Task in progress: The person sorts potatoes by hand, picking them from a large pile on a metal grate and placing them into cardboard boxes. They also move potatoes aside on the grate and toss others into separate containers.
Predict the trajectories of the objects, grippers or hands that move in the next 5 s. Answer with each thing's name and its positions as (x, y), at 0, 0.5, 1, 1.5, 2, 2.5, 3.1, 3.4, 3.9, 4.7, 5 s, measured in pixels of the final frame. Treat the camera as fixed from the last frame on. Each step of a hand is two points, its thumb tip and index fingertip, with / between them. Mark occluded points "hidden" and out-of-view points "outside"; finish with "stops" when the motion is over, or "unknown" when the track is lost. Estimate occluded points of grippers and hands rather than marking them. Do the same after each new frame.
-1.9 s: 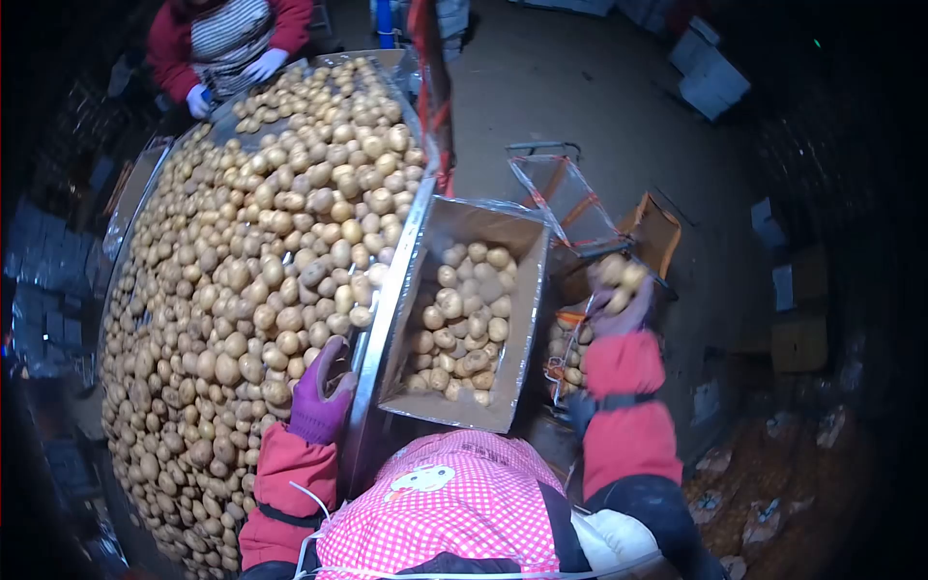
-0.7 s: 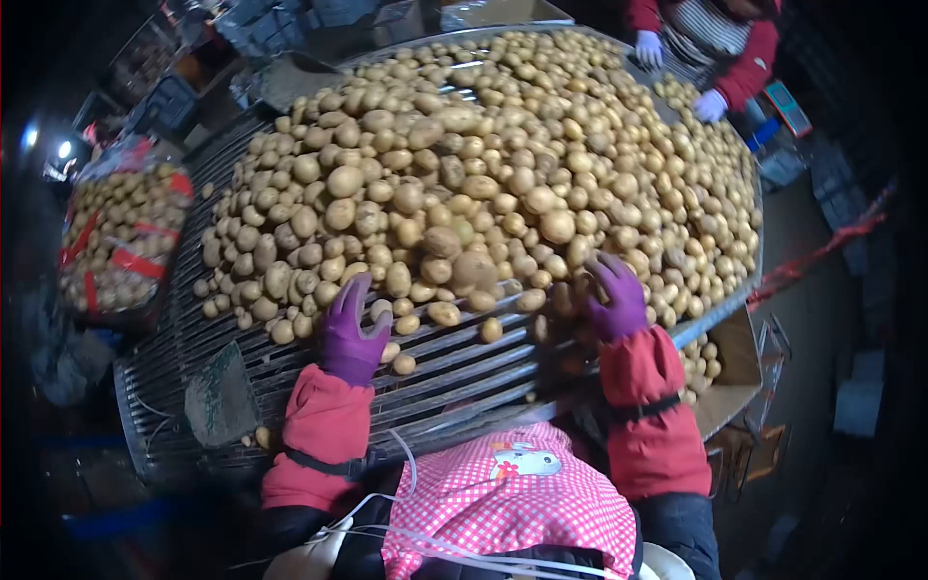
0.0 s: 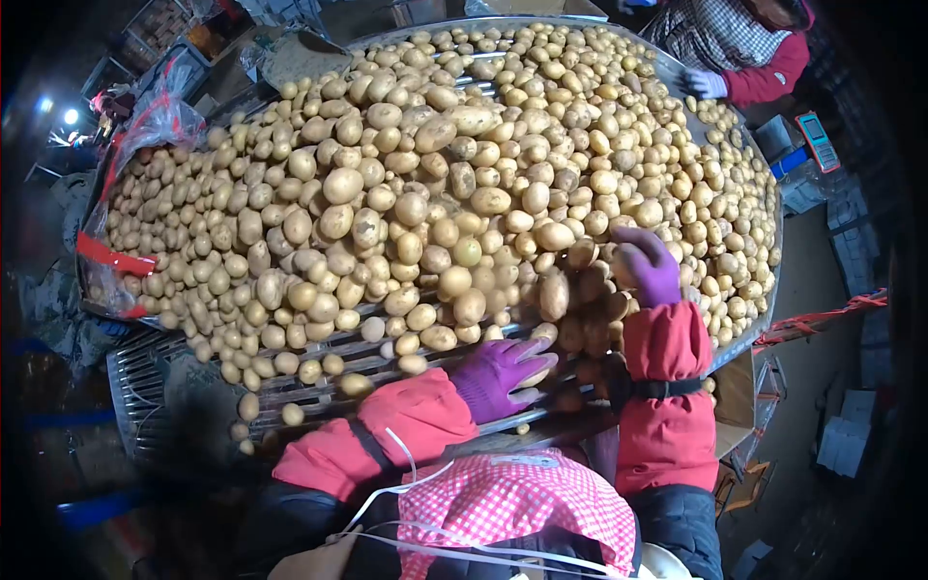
pair of large potatoes: (625, 268) (577, 258) (665, 426) (677, 520) hidden hidden hidden hidden hidden hidden hidden
round brown potato: hidden hidden hidden hidden hidden hidden hidden hidden (525, 393) (683, 533) (683, 533)
left hand: (534, 396)/(553, 359) (483, 380)/(486, 341) (626, 443)/(658, 392) (578, 421)/(601, 385) (407, 422)/(415, 393) (427, 394)/(433, 363) (444, 364)/(442, 326) (368, 390)/(361, 359) (436, 396)/(440, 361) (509, 392)/(528, 382) (601, 482)/(644, 461)
right hand: (621, 250)/(616, 238) (576, 277)/(591, 241) (692, 426)/(661, 401) (688, 526)/(684, 520) (573, 344)/(588, 307) (687, 349)/(659, 315) (701, 475)/(698, 464) (515, 399)/(538, 373) (521, 406)/(540, 369) (674, 535)/(668, 520) (626, 479)/(620, 454)

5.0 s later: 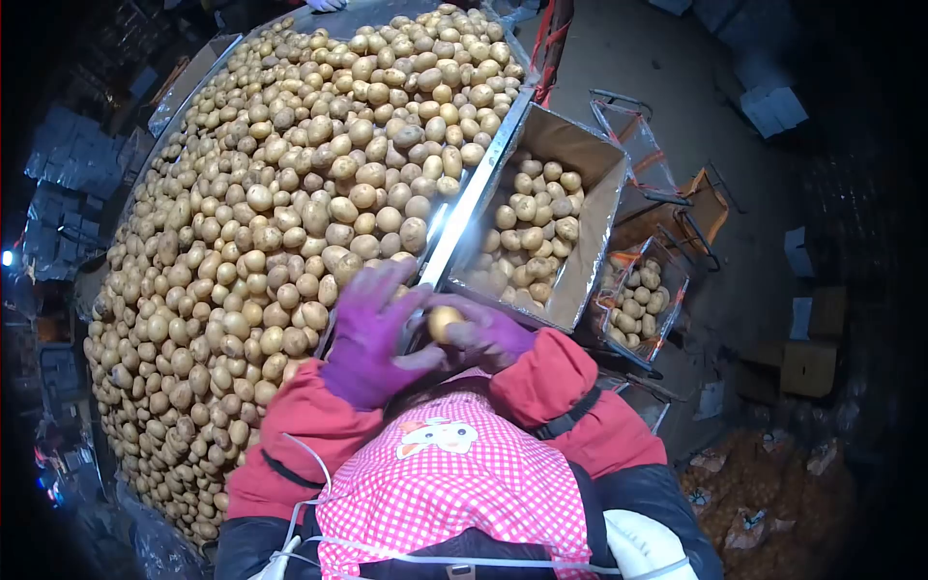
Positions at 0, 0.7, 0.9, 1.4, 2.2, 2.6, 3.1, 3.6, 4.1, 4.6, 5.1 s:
small yellow potato: (445, 323) (644, 323) (651, 390) hidden hidden hidden hidden hidden hidden hidden hidden
left hand: (420, 345)/(416, 292) (440, 302)/(443, 254) (460, 293)/(467, 245) (387, 307)/(369, 260) (312, 379)/(288, 345) (350, 300)/(332, 253) (238, 333)/(209, 309) (305, 222)/(294, 189) (300, 174)/(298, 150) (299, 170)/(292, 143) (301, 170)/(292, 145)
right hand: (448, 320)/(432, 305) (650, 325)/(650, 304) (654, 374)/(647, 372) (689, 203)/(682, 201) (324, 212)/(288, 203) (330, 115)/(326, 106) (224, 258)/(213, 242) (393, 104)/(417, 60) (357, 54)/(355, 29) (470, 100)/(489, 54) (357, 52)/(367, 26)

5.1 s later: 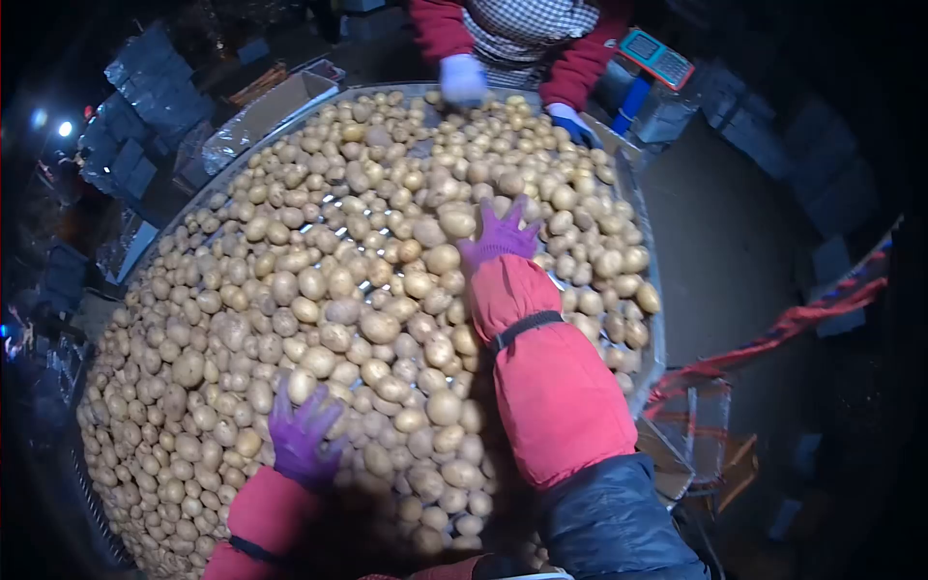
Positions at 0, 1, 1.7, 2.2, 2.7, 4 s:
pale yellow potato: hidden hidden hidden hidden (560, 246) (602, 478)
right hand: (466, 241)/(493, 195) (443, 273)/(466, 231) (402, 257)/(397, 227) (542, 255)/(540, 235) (534, 261)/(543, 230) (572, 489)/(601, 465)

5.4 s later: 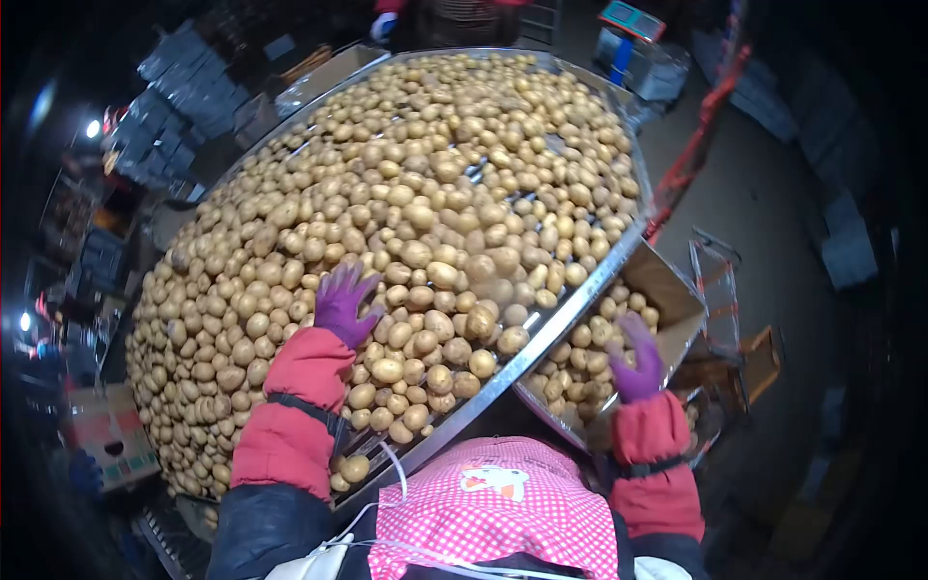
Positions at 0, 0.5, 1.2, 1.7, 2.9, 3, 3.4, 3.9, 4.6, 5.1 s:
handful of small potatoes: hidden hidden hidden hidden (432, 171) (360, 236) hidden hidden (400, 207) (426, 156)
left hand: (380, 308)/(378, 274) (373, 306)/(374, 279) (374, 305)/(376, 278) (373, 306)/(375, 279) (373, 298)/(374, 275) (372, 297)/(374, 276) (370, 300)/(369, 280) (370, 296)/(372, 275) stops
right hand: (614, 346)/(622, 319) (483, 232)/(467, 214) (414, 273)/(400, 249) (486, 193)/(484, 180) (422, 177)/(420, 169) (382, 245)/(366, 234) (401, 160)/(395, 149) (420, 232)/(404, 218) (413, 219)/(407, 201) (417, 159)/(420, 164)

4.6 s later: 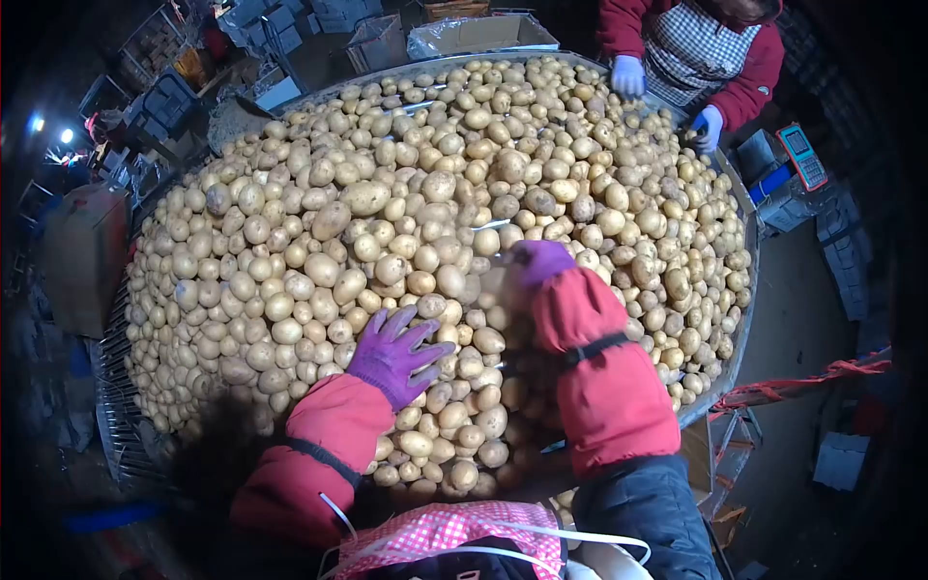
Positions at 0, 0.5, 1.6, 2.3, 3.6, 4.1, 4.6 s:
handful of small potatoes: (510, 260) (573, 224) outside hidden hidden hidden hidden
left hand: (435, 370)/(449, 347) (439, 363)/(456, 344) (424, 337)/(443, 319) (418, 473)/(417, 434) (514, 415)/(525, 405) (477, 328)/(492, 293) (521, 343)/(549, 330)
right hand: (519, 284)/(521, 256) (562, 225)/(559, 226) outside (581, 502)/(592, 478) (538, 355)/(538, 322) (614, 314)/(613, 290) (588, 386)/(587, 351)

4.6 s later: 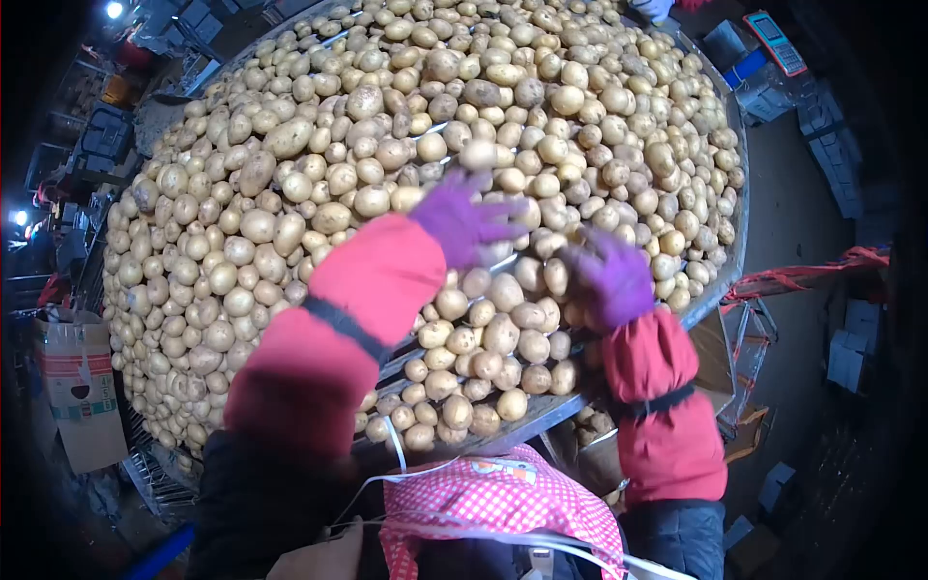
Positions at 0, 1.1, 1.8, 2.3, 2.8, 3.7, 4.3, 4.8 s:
handful of small potatoes: hidden hidden (607, 242) (607, 194) (630, 409) (649, 530) hidden hidden
left hand: (490, 251)/(520, 230) (471, 250)/(473, 236) (458, 270)/(477, 252) (459, 256)/(476, 227) (616, 442)/(645, 398) (573, 433)/(593, 408) (467, 437)/(481, 412) (393, 455)/(395, 414)
right hand: (577, 287)/(567, 246) (529, 264)/(538, 243) (604, 237)/(606, 220) (592, 202)/(607, 165) (650, 389)/(637, 354) (657, 525)/(658, 519) (684, 466)/(693, 450) (531, 308)/(532, 264)

